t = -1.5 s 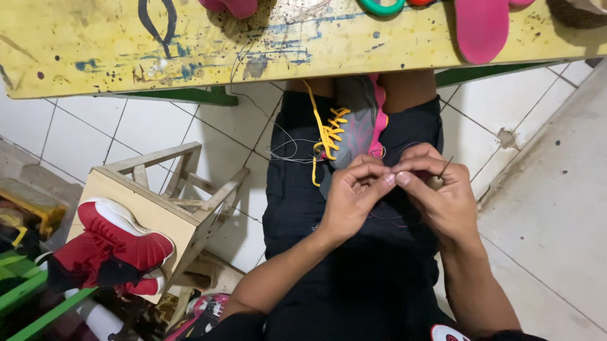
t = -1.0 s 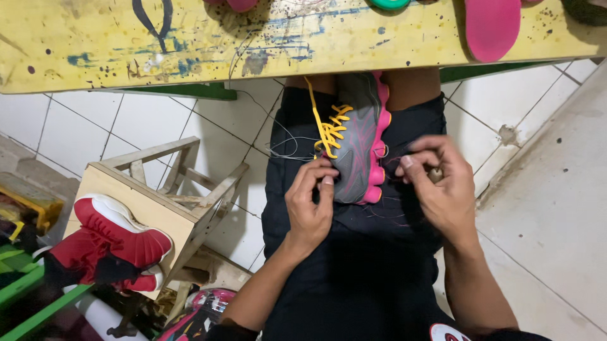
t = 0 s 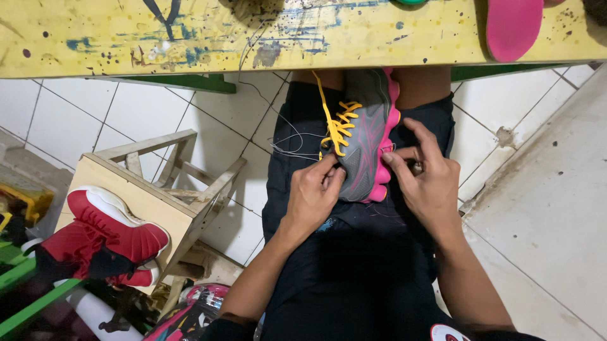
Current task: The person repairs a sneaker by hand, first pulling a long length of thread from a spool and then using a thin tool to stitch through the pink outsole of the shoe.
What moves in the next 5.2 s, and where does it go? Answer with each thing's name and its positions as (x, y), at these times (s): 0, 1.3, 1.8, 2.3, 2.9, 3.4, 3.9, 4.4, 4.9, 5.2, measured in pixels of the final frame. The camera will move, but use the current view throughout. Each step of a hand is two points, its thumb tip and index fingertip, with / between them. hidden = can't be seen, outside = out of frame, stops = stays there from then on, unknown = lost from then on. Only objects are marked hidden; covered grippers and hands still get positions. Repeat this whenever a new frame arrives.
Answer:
thin stitching awl: (416, 168) (413, 174) (412, 174) (413, 171) (414, 167) (414, 167) (413, 171) (413, 178) (413, 180) hidden
thin pink thread: (398, 147) (415, 146) (418, 144) hidden hidden hidden hidden hidden hidden hidden
left hand: (342, 170)/(343, 166) (328, 182)/(340, 171) (310, 195)/(308, 205) (347, 168)/(355, 158) (354, 163)/(363, 154) (353, 164)/(360, 164) (361, 160)/(364, 159) (357, 160)/(361, 150) (351, 165)/(369, 143) (363, 156)/(368, 146)
right hand: (387, 154)/(404, 126) (381, 155)/(385, 155) (384, 156)/(384, 152) (390, 151)/(388, 152) (392, 148)/(392, 151) (390, 148)/(390, 153) (385, 159)/(381, 159) (385, 167)/(381, 165) (386, 172)/(380, 168) (400, 159)/(395, 146)

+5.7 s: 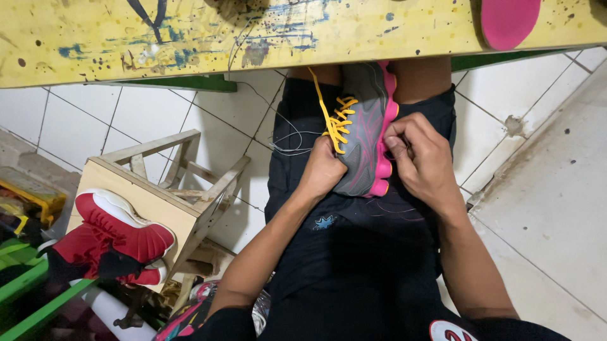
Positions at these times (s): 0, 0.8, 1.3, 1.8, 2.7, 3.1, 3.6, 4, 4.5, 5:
thin stitching awl: hidden hidden hidden hidden hidden (419, 172) (417, 168) (416, 167) (410, 164) (395, 154)
thin pink thread: hidden (436, 136) (434, 133) (433, 133) (432, 146) (415, 133) (415, 148) stops
left hand: (362, 155)/(361, 151) (368, 155)/(364, 151) (369, 155)/(370, 148) (358, 158)/(358, 157) (347, 161)/(356, 156) (362, 155)/(360, 150) (367, 152)/(364, 146) (364, 152)/(361, 150) (361, 157)/(359, 150) (359, 156)/(358, 150)
right hand: (390, 135)/(385, 139) (387, 145)/(390, 138) (389, 144)/(386, 147) (389, 144)/(384, 148) (480, 161)/(472, 148) (394, 158)/(385, 150) (395, 154)/(388, 147) (396, 154)/(389, 146) (395, 153)/(385, 146) (382, 151)/(385, 151)

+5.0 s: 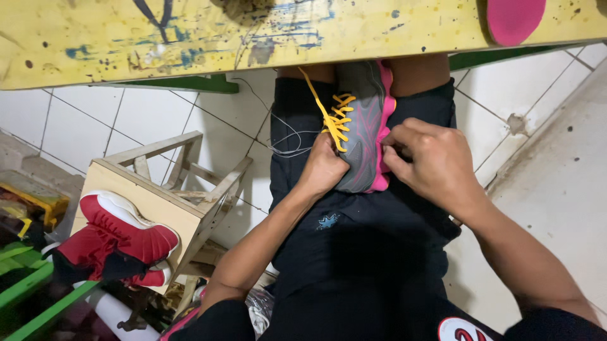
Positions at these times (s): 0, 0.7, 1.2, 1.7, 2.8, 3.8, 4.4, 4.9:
gray sneaker with pink sole and yellow laces: (363, 126) (386, 143) (387, 138) (399, 143) (391, 135) (371, 133) (370, 132) (370, 137)
thin stitching awl: (400, 152) hidden hidden hidden hidden (468, 169) hidden hidden
long white thread: (293, 147) (240, 178) (277, 147) (282, 150) (293, 148) (302, 148) stops
thin pink thread: (424, 142) (424, 142) (424, 142) (424, 142) (424, 142) (438, 147) (443, 165) (444, 168)
left hand: (363, 154)/(362, 149) (368, 190)/(363, 190) (361, 187)/(367, 188) (371, 183)/(368, 191) (372, 171)/(375, 173) (351, 164)/(352, 165) (349, 164)/(351, 164) (346, 168)/(345, 166)
right hand: (387, 148)/(390, 149) (406, 185)/(420, 184) (408, 177)/(421, 179) (415, 184)/(423, 183) (413, 166)/(413, 161) (430, 170)/(442, 152) (400, 155)/(397, 151) (560, 224)/(578, 236)

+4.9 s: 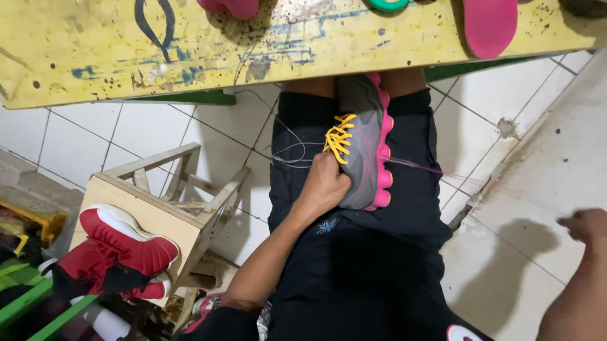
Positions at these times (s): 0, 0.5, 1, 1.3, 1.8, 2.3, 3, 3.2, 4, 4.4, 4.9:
thin stitching awl: hidden (438, 179) (438, 180) (401, 186) (408, 177) (399, 172) hidden hidden hidden hidden hidden
thin pink thread: (436, 170) (407, 140) (417, 146) (423, 150) (427, 147) (424, 144) hidden hidden (430, 156) stops
left hand: (340, 173)/(339, 171) (335, 172)/(332, 172) (339, 172)/(336, 175) (297, 174)/(305, 190) (347, 175)/(349, 168) (355, 165)/(359, 159) (358, 167)/(361, 162) (358, 167)/(361, 162) stops
right hand: (550, 222)/(568, 233) (417, 172)/(417, 153) (413, 181)/(424, 138) (369, 187)/(401, 191) (372, 182)/(386, 154) (372, 179)/(387, 168) (387, 144)/(383, 145) (389, 139)/(386, 144) (405, 189)/(393, 179) (401, 180)/(388, 175) (398, 176)/(386, 172)

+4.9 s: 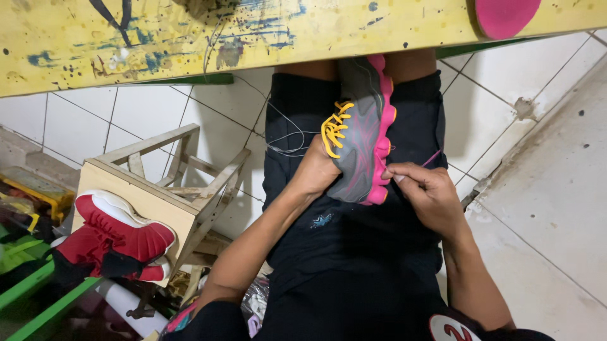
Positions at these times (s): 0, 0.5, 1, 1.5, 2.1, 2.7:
thin pink thread: (431, 159) (420, 147) (420, 147) (420, 147) (420, 147) hidden
right hand: (395, 174)/(382, 169) (408, 177)/(398, 161) (389, 168)/(382, 160) (391, 167)/(380, 160) (385, 165)/(386, 163) (375, 156)/(390, 161)

